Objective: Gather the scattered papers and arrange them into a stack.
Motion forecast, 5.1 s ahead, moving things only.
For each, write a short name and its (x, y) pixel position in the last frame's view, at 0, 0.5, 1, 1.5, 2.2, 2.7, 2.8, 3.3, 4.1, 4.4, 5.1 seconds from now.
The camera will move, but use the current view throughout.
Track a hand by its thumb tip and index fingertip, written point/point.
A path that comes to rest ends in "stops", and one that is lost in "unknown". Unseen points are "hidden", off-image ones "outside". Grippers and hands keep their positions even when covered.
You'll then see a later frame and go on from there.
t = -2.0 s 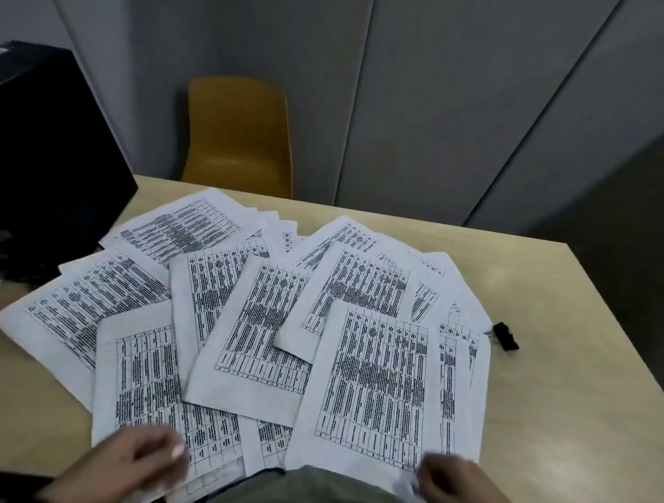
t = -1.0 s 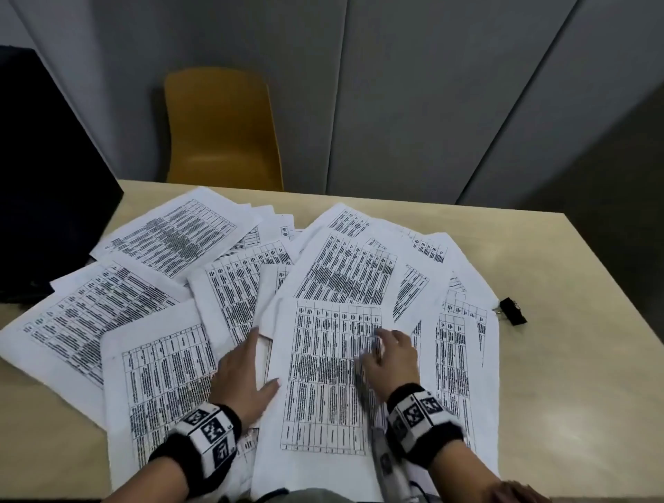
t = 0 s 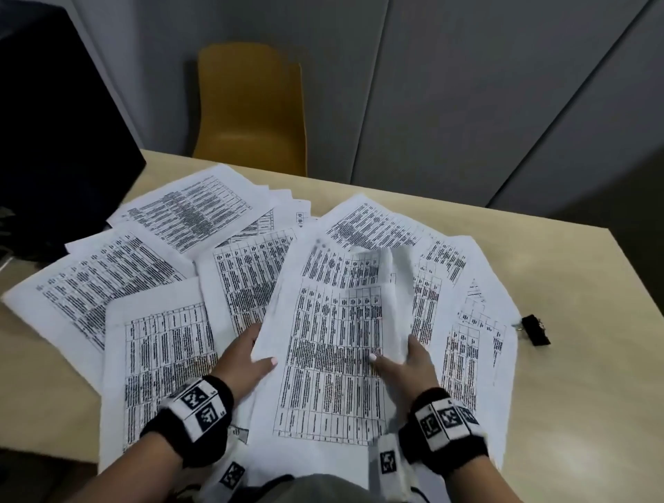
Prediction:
stack of printed papers: (332, 361) (341, 358) (339, 360) (337, 361) (303, 365) (304, 360) (304, 361) (302, 359) (304, 361) (303, 362) (262, 322)
bunch of printed sheets: hidden hidden hidden hidden (400, 303) (400, 303) (400, 303) (402, 304) (462, 266) (529, 231) (406, 278)
left hand: (275, 362)/(270, 327) (240, 339)/(217, 304) (258, 331)/(260, 313) (175, 365)/(137, 337) (239, 373)/(237, 358) (235, 369)/(238, 363) (236, 370)/(240, 363) (236, 371)/(240, 361) (237, 374)/(239, 357) (236, 372)/(237, 358) (243, 360)/(243, 356)
right hand: (367, 353)/(388, 340) (391, 358)/(396, 348) (377, 358)/(397, 330) (374, 357)/(383, 352) (415, 333)/(430, 319) (469, 353)/(504, 351) (458, 350)/(492, 345) (409, 332)/(433, 334) (489, 318)/(492, 329) (543, 287)/(543, 301) (429, 324)/(434, 325)

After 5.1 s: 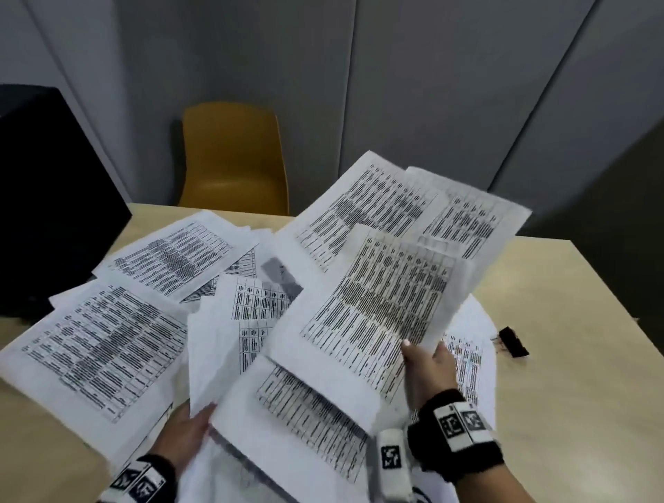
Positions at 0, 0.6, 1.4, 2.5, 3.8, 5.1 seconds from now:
stack of printed papers: (244, 358) (233, 377) (269, 411) (295, 394) (280, 368) (281, 370)
bunch of printed sheets: (379, 301) (326, 339) (349, 378) hidden hidden hidden
left hand: (226, 398)/(226, 395) (235, 417)/(228, 406) (206, 379)/(213, 382) (235, 417)/(229, 400) (222, 408)/(221, 394) (220, 410)/(221, 395)
right hand: (405, 343)/(409, 344) (376, 346)/(386, 330) (401, 366)/(398, 365) (348, 372)/(353, 353) (427, 346)/(443, 343) (428, 377)/(435, 381)

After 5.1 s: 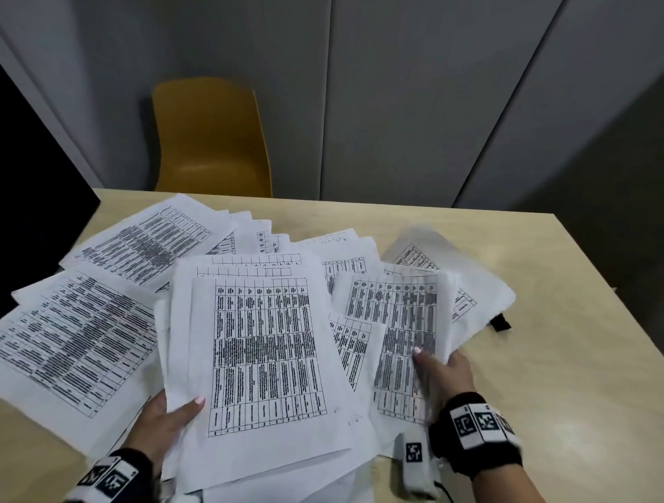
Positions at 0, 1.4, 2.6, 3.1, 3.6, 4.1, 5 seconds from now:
stack of printed papers: (265, 355) (247, 380) (269, 357) (270, 357) (272, 357) (271, 356) (267, 373)
bunch of printed sheets: (399, 332) (355, 304) hidden hidden hidden hidden hidden
fanned bunch of printed sheets: hidden hidden (385, 326) (377, 313) (380, 329) (387, 313) (449, 200)
left hand: (203, 398)/(203, 383) (196, 381)/(201, 375) (199, 397)/(196, 379) (199, 396)/(196, 380) (199, 396)/(198, 380) (201, 397)/(198, 379) (196, 402)/(195, 381)
right hand: (413, 355)/(420, 358) (386, 332)/(393, 340) (389, 352)/(419, 332) (372, 323)/(412, 296) (368, 357)/(376, 359) (369, 363)/(376, 362) (484, 250)/(486, 262)

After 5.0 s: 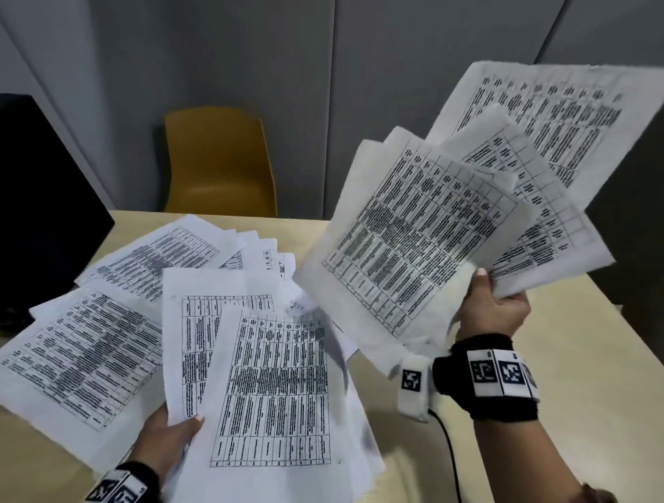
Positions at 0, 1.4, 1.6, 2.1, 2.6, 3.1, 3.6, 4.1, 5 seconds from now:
stack of printed papers: (272, 389) (318, 358) (330, 359) (330, 358) (330, 356) (335, 372) (363, 359) (356, 362) (356, 361)
fanned bunch of printed sheets: (446, 218) (338, 347) hidden hidden hidden hidden hidden hidden hidden
printed table sheet: (85, 358) (85, 358) (85, 358) (85, 358) (85, 358) (85, 358) (90, 355) (130, 371) (171, 373)
left hand: (202, 417)/(202, 396) (242, 398)/(246, 380) (234, 358)/(252, 360) (260, 388)/(250, 375) (259, 382)/(257, 376) (263, 397)/(256, 388) (154, 397)/(108, 377) (174, 421)/(153, 409) (183, 387)/(131, 379)
right hand: (481, 265)/(483, 276) (377, 371)/(386, 351) (382, 374)/(400, 380) (367, 389)/(380, 375) (365, 398)/(378, 378) (364, 390)/(381, 385) (390, 391)/(399, 386) (385, 386)/(402, 398) (388, 387)/(406, 401)

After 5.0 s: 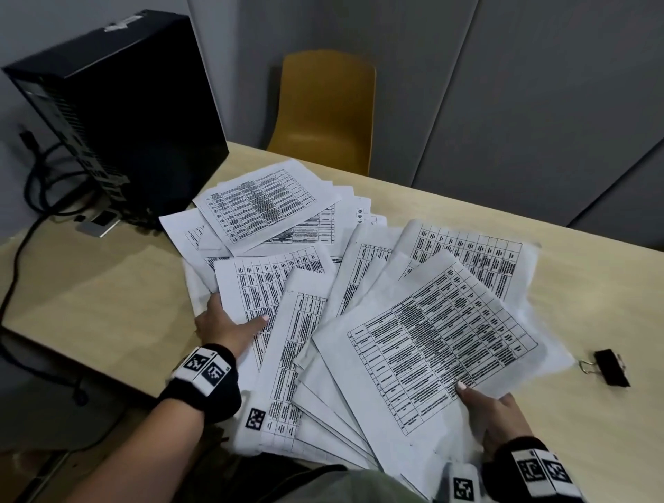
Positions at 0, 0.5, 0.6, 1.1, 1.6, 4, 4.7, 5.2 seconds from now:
stack of printed papers: (431, 344) (432, 347) (431, 345) (431, 346) (432, 353) hidden (436, 310) (437, 315)
printed table sheet: (268, 301) (285, 307) (279, 305) (273, 238) (371, 324) hidden hidden hidden
left hand: (267, 316)/(226, 295) (275, 334)/(278, 330) (263, 324)/(263, 320) (232, 223)/(230, 230) (328, 315)/(319, 304) unknown
right hand: (460, 381)/(477, 402) (456, 382)/(481, 407) (457, 383)/(479, 408) (460, 378)/(474, 394) (454, 377)/(470, 386) unknown

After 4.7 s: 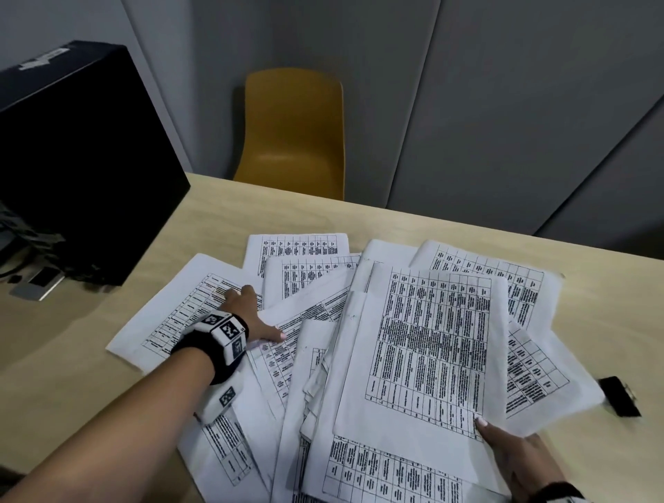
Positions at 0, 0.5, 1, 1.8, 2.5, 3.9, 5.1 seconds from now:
stack of printed papers: (431, 358) (432, 367) (428, 366) (467, 374) (418, 393) (406, 394) (405, 392)
bunch of printed sheets: (306, 337) (313, 335) (292, 338) (345, 334) (391, 386) hidden hidden
printed table sheet: (187, 316) (187, 316) (187, 316) (187, 316) (187, 316) (266, 304) (273, 290)
left hand: (287, 338)/(251, 303) (310, 360)/(285, 325) (247, 336)/(249, 328) (268, 292)/(271, 298) (337, 351)/(325, 335) (234, 356)/(232, 342) (278, 356)/(267, 348)
right hand: (475, 421)/(483, 427) (474, 423)/(513, 465) (467, 425)/(468, 422) (460, 419)/(470, 422) (453, 431)/(462, 408) (461, 432)/(461, 416) (460, 422)/(470, 413)

